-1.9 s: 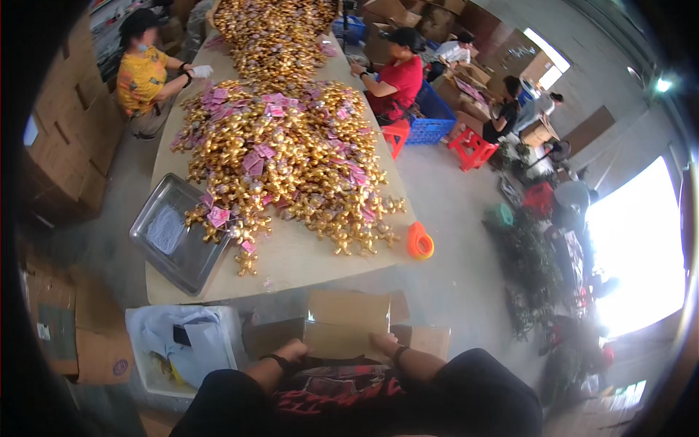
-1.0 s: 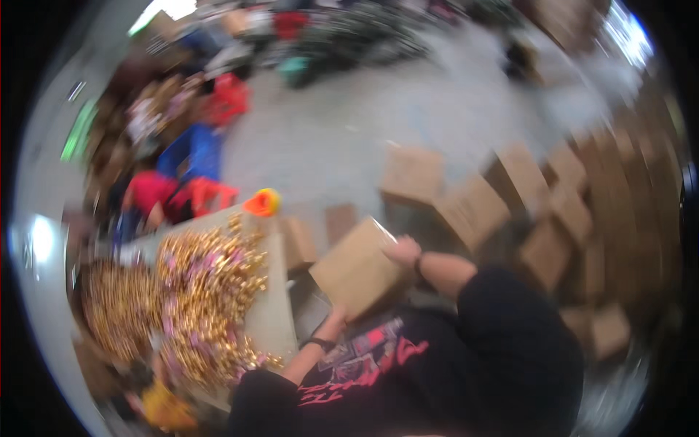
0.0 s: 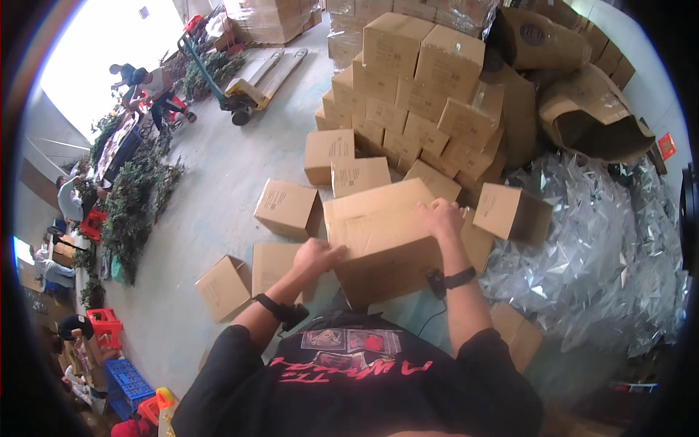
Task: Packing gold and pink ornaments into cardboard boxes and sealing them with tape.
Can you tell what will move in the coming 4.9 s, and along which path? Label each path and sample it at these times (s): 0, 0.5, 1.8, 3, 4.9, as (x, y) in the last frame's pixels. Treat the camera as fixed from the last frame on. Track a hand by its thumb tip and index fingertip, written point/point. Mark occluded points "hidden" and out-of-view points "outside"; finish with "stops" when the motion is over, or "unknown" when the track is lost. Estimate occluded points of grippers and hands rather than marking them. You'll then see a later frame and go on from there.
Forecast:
sealed cardboard box: (388, 238) outside (454, 12) (412, 14) hidden
left hand: (343, 249)/(333, 259) outside (347, 282)/(349, 285) (301, 301)/(302, 305) (346, 287)/(350, 291)
right hand: (423, 205)/(438, 205) outside outside (415, 2)/outside (383, 155)/(385, 154)

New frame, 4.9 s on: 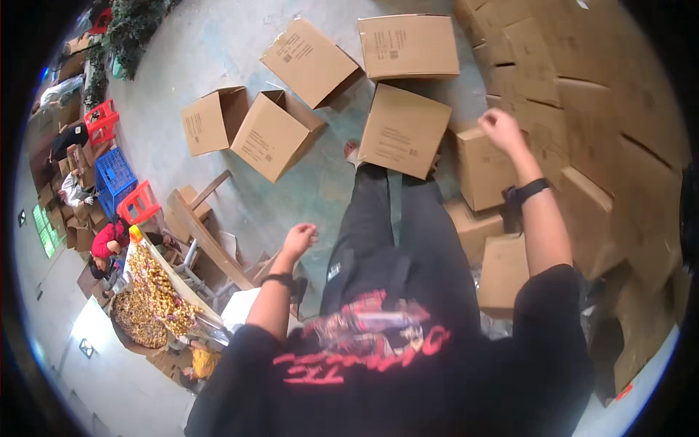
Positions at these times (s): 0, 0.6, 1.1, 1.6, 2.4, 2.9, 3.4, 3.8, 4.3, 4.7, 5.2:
open cardboard box: (405, 130) (381, 138) (250, 186) (140, 240) (174, 231) (175, 227) (175, 244) (171, 236) (168, 234) (162, 240) (159, 245)
bunch of gold ornaments with pink tags: hidden hidden hidden hidden (166, 373) (207, 316) (221, 313) (208, 313) (185, 327) (150, 327) (140, 284)
left hand: (314, 227)/(317, 229) (356, 263)/(362, 262) (261, 295)/(257, 290) (185, 399)/(182, 394) (175, 394)/(174, 392) (202, 320)/(207, 319) (208, 320)/(208, 319) (201, 324)/(201, 322) (180, 338)/(179, 335) (146, 343)/(145, 341) (125, 306)/(124, 305)
right hand: (480, 119)/(484, 118) (413, 153)/(415, 144) (254, 169)/(253, 159) (171, 234)/(171, 228) (180, 213)/(180, 209) (183, 218)/(181, 214) (192, 241)/(183, 233) (196, 238)/(193, 229) (195, 232)/(194, 225) (188, 240)/(185, 231) (183, 242)/(181, 239)

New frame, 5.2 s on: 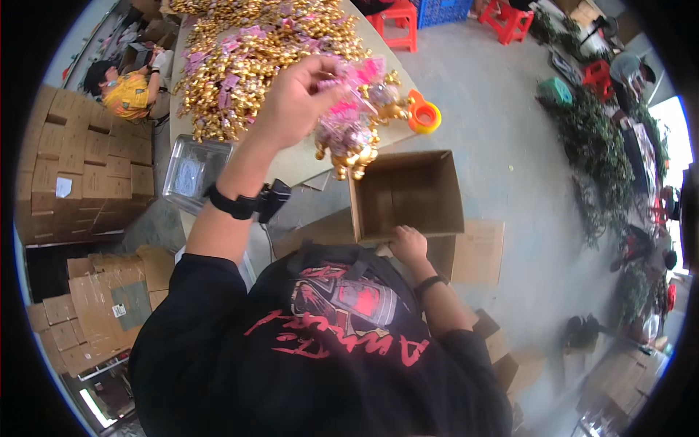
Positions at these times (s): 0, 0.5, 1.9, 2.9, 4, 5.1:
open cardboard box: (406, 197) (405, 200) (415, 204) (418, 212) (411, 200) (414, 215)
bunch of gold ornaments with pink tags: (355, 118) (418, 212) (418, 212) (418, 212) (418, 212) hidden
bunch of gold ornaments with pink tags: (220, 100) (220, 100) (220, 100) (244, 100) (286, 107) (398, 207)
left hand: (344, 90)/(344, 79) (401, 198)/(404, 183) (246, 141)/(246, 147) (244, 90)/(242, 83) (273, 84)/(281, 67) (345, 73)/(339, 54)
right hand: (395, 241)/(397, 234) (396, 248)/(398, 240) (416, 251)/(412, 244) (410, 261)/(407, 255) (392, 243)/(390, 238) (394, 265)/(396, 256)

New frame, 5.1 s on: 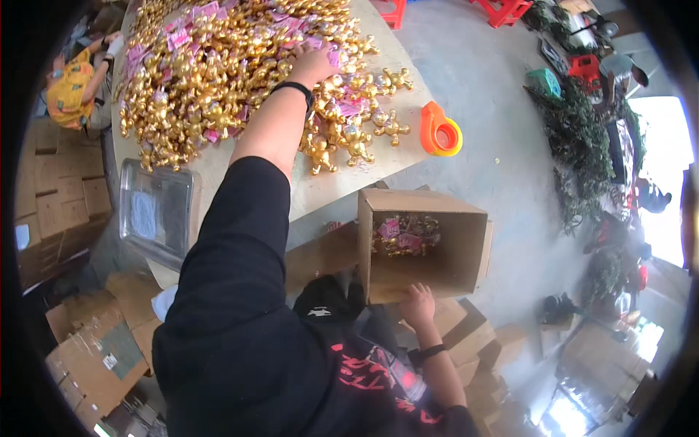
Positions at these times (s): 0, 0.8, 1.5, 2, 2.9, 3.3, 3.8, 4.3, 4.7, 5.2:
open cardboard box: (423, 245) (422, 244) (425, 244) (422, 242) (428, 243) (424, 248) (423, 242) (424, 238) (437, 245) (428, 248)
bunch of gold ornaments with pink tags: (322, 57) (278, 59) (419, 228) (419, 228) hidden hidden hidden hidden hidden hidden
bunch of gold ornaments with pink tags: hidden hidden (317, 77) (317, 77) (317, 77) (308, 73) (276, 68) (207, 27) (409, 238) (366, 256)
left hand: (333, 68)/(325, 41) (267, 31)/(273, 28) (397, 177)/(404, 157) (310, 78)/(293, 53) (265, 28)/(257, 33) (298, 72)/(293, 55) (249, 61)/(252, 51) outside (372, 196)/(382, 169) (350, 252)/(335, 248)
right hand: (406, 301)/(406, 291) (398, 284)/(399, 276) (397, 282)/(399, 274) (401, 288)/(403, 279) (397, 279)/(400, 270) (402, 289)/(405, 282) (400, 283)/(401, 274) (393, 274)/(397, 266) (392, 280)/(394, 272) (435, 256)/(438, 250)

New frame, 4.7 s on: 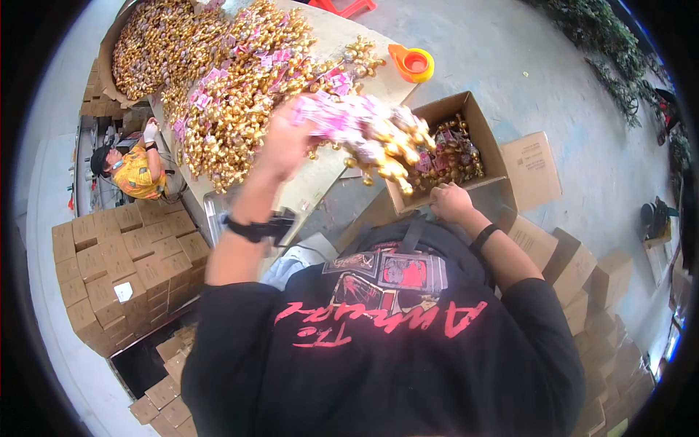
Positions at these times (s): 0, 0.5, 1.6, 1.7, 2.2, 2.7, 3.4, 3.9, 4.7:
open cardboard box: (446, 151) (436, 153) (408, 188) (418, 181) (424, 172) (411, 186) (409, 177) stops
bunch of gold ornaments with pink tags: (366, 133) (410, 194) (410, 194) (410, 194) (410, 194) hidden hidden hidden hidden
white translucent packing sheet: hidden hidden (287, 289) (287, 289) (287, 285) (301, 285) (283, 304) (281, 312) (282, 324)
left hand: (320, 116)/(323, 98) (387, 191)/(380, 195) (366, 230)/(364, 237) (373, 232)/(370, 239) (314, 268)/(296, 268) (331, 280)/(331, 283) (309, 293)/(310, 298) (311, 303)/(310, 296) (304, 315)/(314, 312)
right hand: (435, 206)/(436, 199) (463, 168)/(466, 164) (444, 205)/(450, 188) (454, 219)/(463, 200) (418, 240)/(422, 217) (367, 250)/(356, 230) (325, 279)/(317, 263) (297, 299)/(284, 295) (306, 280)/(317, 272)

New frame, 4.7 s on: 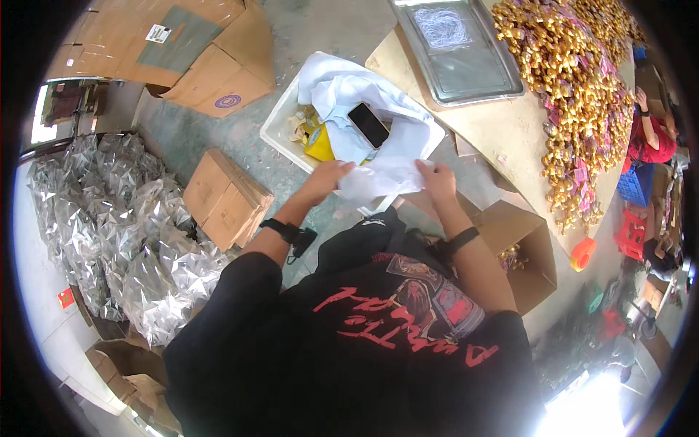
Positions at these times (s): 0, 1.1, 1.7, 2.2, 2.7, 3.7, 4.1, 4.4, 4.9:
white translucent packing sheet: (384, 175) (285, 121) (409, 203) (540, 285) (587, 348) (613, 417) (611, 392) (609, 388) (595, 398)
left hand: (352, 165)/(353, 174) (72, 201)/(75, 170) (484, 302)/(505, 268) (485, 357)/(492, 344) (566, 279)/(566, 270) (611, 355)/(609, 347) (590, 333)/(580, 336) (585, 325)/(579, 320) (581, 329)/(568, 329)
right hand: (413, 164)/(421, 174) (428, 188)/(437, 187) (405, 186)/(415, 161) (506, 258)/(500, 246) (547, 341)/(556, 328) (539, 358)/(561, 338) (569, 357)/(566, 351) (567, 359)/(565, 351) (566, 363)/(567, 359)

